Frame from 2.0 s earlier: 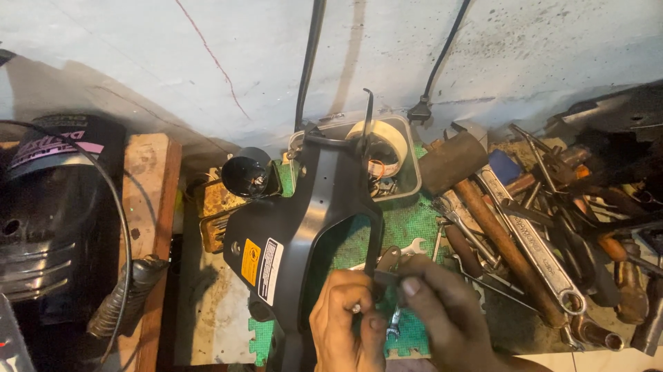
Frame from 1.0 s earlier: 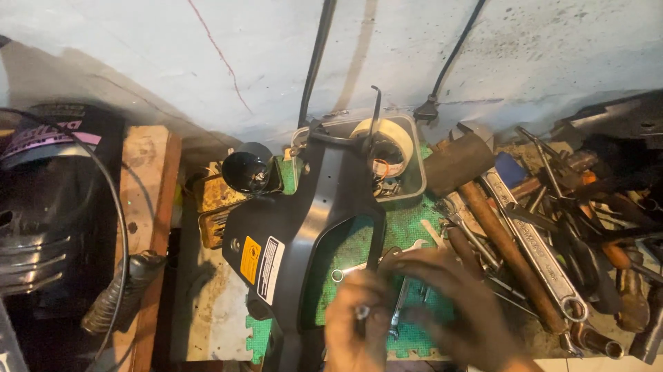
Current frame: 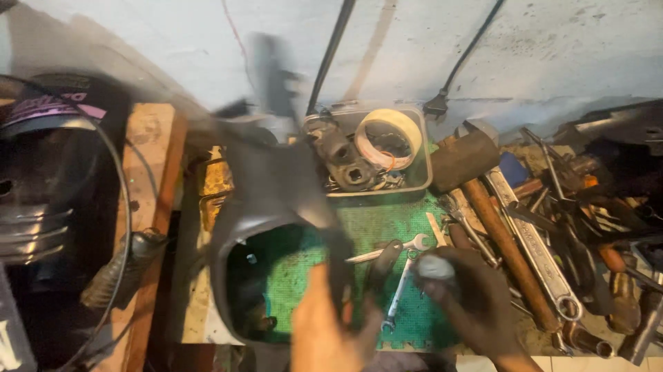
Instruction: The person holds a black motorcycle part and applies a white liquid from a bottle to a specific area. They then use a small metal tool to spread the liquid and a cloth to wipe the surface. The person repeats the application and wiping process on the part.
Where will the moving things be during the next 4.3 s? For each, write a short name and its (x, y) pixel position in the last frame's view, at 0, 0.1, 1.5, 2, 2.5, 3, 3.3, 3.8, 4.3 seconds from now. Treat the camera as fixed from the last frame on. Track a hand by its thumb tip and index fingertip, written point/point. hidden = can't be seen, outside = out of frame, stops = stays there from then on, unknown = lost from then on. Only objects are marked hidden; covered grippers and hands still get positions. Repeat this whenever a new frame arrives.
black plastic motorcycle cover: (285, 191) (257, 191) (196, 162) (201, 162) (193, 164) (202, 167) (204, 164) (211, 166) (211, 166)
small white glue bottle: (435, 270) (420, 280) (377, 249) (371, 249) (368, 257) (371, 256) (369, 253) (373, 250) (367, 247)
left hand: (360, 296)/(335, 261) (334, 304)/(309, 264) (292, 261)/(298, 214) (292, 260)/(297, 214) (284, 261)/(287, 210) (292, 263)/(293, 213) (293, 264)/(294, 213) (299, 265)/(298, 215) (304, 267)/(297, 215)
right hand: (429, 285)/(433, 257) (414, 295)/(417, 265) (365, 247)/(372, 232) (359, 250)/(368, 234) (358, 258)/(371, 245) (360, 256)/(367, 246) (359, 253)/(363, 242) (356, 249)/(362, 239) (349, 247)/(357, 244)

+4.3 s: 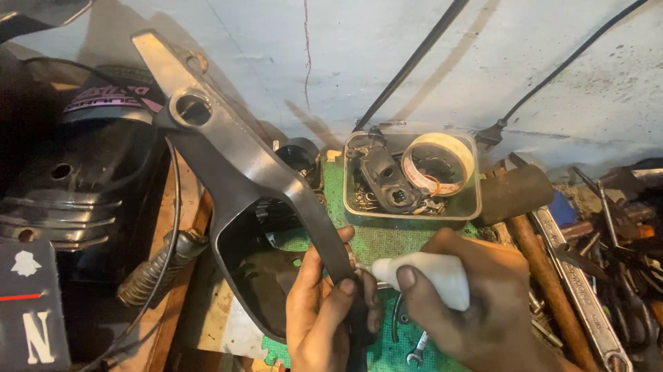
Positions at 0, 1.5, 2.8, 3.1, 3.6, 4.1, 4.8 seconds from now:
black plastic motorcycle cover: (267, 174) (273, 171) (363, 175) stops
small white glue bottle: (425, 275) (453, 243) (380, 303) (396, 304) (462, 354) (474, 356) (489, 367)
orange-handled pliers: (660, 309) (660, 309) (660, 309) (660, 309) (660, 309) outside outside
left hand: (352, 286)/(344, 231) (360, 280)/(354, 232) (386, 293)/(379, 274) (407, 298)/(402, 285) (486, 345)/(474, 321) (500, 355)/(490, 328) (518, 368)/(513, 350)
right hand: (407, 273)/(413, 269) (431, 259)/(425, 246) (539, 288)/(545, 276) (496, 318)/(498, 301) outside outside outside

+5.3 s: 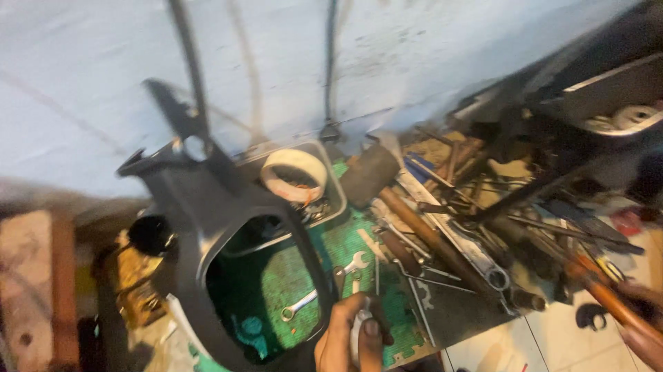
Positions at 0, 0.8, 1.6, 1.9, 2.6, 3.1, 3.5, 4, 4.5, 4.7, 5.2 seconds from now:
small white glue bottle: (360, 331) (280, 354) (258, 365) hidden hidden hidden hidden (273, 323) (306, 324) (315, 334) (319, 323)
orange-handled pliers: (601, 289) (362, 298) (349, 294) (356, 308) (357, 310) (353, 303) (357, 306) (390, 260) (414, 234) (490, 276) (575, 229)
left hand: (365, 316)/(366, 298) (312, 357)/(305, 332) (291, 366)/(277, 348) outside/(285, 355) outside/(283, 368) outside/(279, 348) outside/(282, 356) (304, 322)/(260, 282) (317, 320)/(296, 299) (330, 327)/(312, 309) (331, 320)/(311, 301)
right hand: (544, 288)/(547, 265) (389, 284)/(373, 250) (383, 291)/(370, 270) (364, 301)/(358, 250) (364, 316)/(362, 250) (365, 310)/(354, 246) (383, 295)/(360, 250) (439, 275)/(402, 218) (443, 274)/(452, 224) (500, 297)/(518, 260) (576, 257)/(622, 235)

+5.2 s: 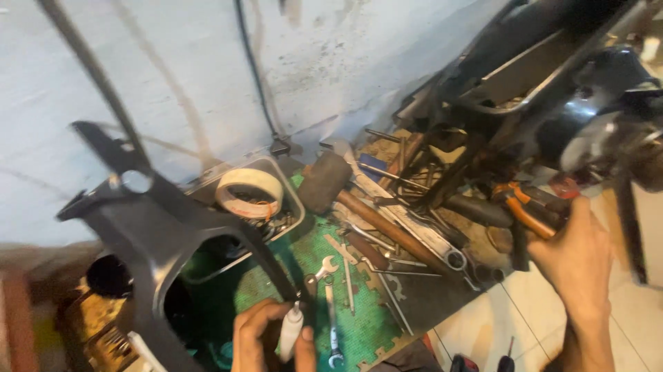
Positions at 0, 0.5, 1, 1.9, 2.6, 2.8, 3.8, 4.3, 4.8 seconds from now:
black plastic motorcycle cover: (168, 250) (168, 250) (168, 250) (85, 315) (90, 316) (56, 350) (36, 368) outside outside
small white glue bottle: (291, 330) (325, 319) (339, 280) (272, 332) (260, 328) (284, 297) (266, 265) stops
orange-handled pliers: (525, 206) (463, 196) stops
silver combination wrench: hidden (300, 292) (300, 292) (300, 292) (300, 292) (300, 292) (300, 292) (300, 292) (296, 312)
left hand: (304, 324)/(281, 309) (327, 325)/(303, 321) (293, 298)/(225, 280) (229, 363)/(161, 338) (236, 369)/(168, 340) outside outside/(139, 361) outside outside
right hand: (529, 232)/(564, 206) (469, 249)/(480, 234) (344, 296)/(339, 269) (268, 343)/(262, 311) (261, 339)/(255, 304) (286, 311)/(286, 279) (274, 273)/(269, 249) (309, 291)/(292, 283) (317, 298)/(296, 284)

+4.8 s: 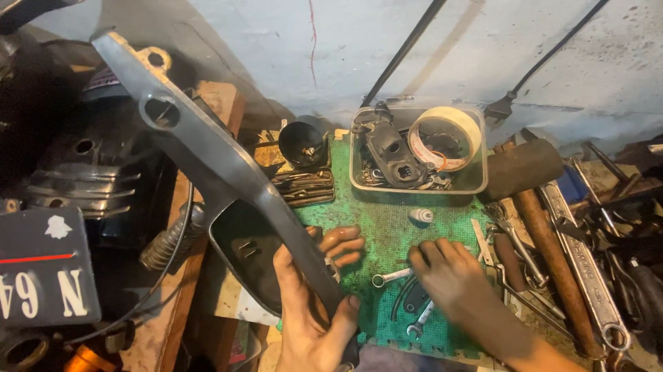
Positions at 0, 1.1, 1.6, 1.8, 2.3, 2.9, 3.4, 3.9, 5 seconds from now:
black plastic motorcycle cover: (238, 179) (255, 174) (255, 173) (253, 175) (259, 172) (253, 173) (251, 175) (253, 169) (254, 168)
small thin metal blade: hidden (369, 245) (354, 235) (361, 229) (369, 266) (352, 255) (350, 256) (347, 249) (346, 252)
silver combination wrench: (406, 272) (446, 271) stops
left hand: (355, 299)/(309, 227) (364, 292)/(322, 226) (366, 295)/(320, 228) (363, 294)/(318, 228) (354, 294)/(324, 235) (337, 262)/(328, 250) (345, 258)/(331, 253) (341, 253)/(332, 246) (322, 249)/(328, 230)
right hand: (432, 274)/(421, 249) (387, 254)/(385, 236) (368, 243)/(371, 235) (373, 232)/(378, 225) (383, 276)/(380, 268) (371, 262)/(369, 256) (362, 268)/(362, 262) (357, 265)/(352, 255) (358, 263)/(358, 240)

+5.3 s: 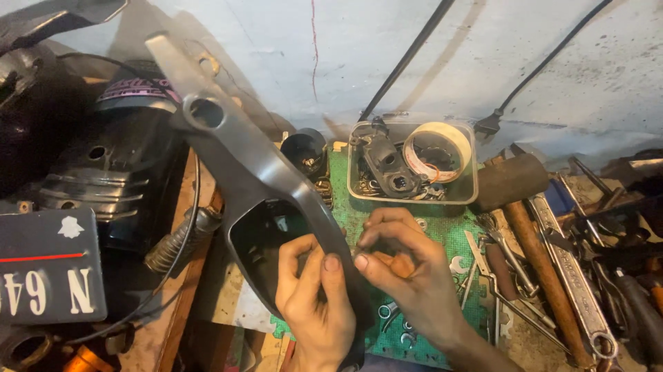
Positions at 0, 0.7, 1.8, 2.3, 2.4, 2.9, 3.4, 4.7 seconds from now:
small thin metal blade: (355, 251) (349, 255) (358, 264) (357, 259) (358, 260) (359, 260) (356, 258) (361, 248)
right hand: (360, 263)/(363, 241) (363, 262)/(358, 250) (369, 268)/(363, 232) (368, 273)/(370, 256) (369, 274)/(369, 261) (371, 270)/(369, 243) (364, 276)/(372, 260) (378, 250)/(374, 233)

